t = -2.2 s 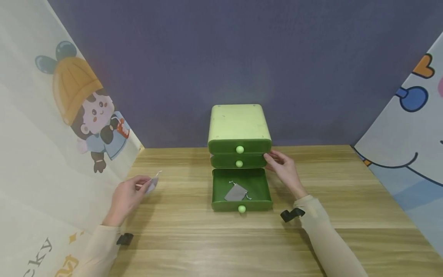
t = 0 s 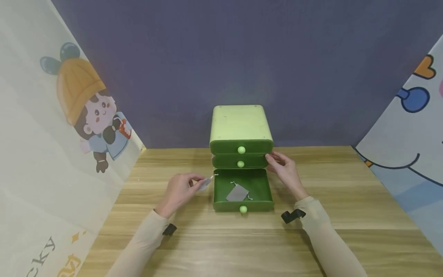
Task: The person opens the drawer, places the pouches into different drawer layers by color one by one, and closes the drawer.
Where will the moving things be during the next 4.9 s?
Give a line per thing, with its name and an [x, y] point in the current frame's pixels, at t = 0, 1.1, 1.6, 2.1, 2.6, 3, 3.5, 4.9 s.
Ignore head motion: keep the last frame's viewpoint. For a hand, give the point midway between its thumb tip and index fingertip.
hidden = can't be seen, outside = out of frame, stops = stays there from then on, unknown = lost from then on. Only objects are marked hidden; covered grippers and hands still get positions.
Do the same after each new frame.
gray drawstring pouch: [204, 184] [226, 183] [231, 183] [232, 188] [231, 181] stops
left hand: [206, 182] [232, 182] [236, 181] [236, 181] [238, 182] [241, 186] [248, 199] [249, 212]

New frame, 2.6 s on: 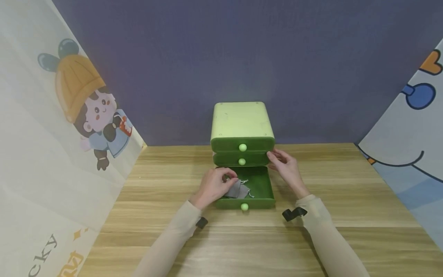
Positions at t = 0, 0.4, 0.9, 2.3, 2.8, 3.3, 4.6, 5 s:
left hand: [239, 180] [242, 184] [249, 198] [250, 210] [248, 205] [248, 203] [248, 198] [248, 196]

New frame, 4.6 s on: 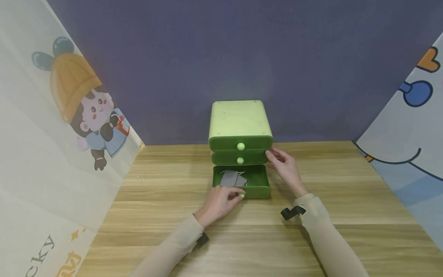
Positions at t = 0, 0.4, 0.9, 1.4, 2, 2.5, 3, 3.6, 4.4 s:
green drawer with round knob: [241, 182] [241, 181] [241, 179] [240, 178] [240, 176] [240, 174] stops
left hand: [247, 197] [246, 195] [246, 192] [245, 189] [245, 184] [245, 180] [245, 177] stops

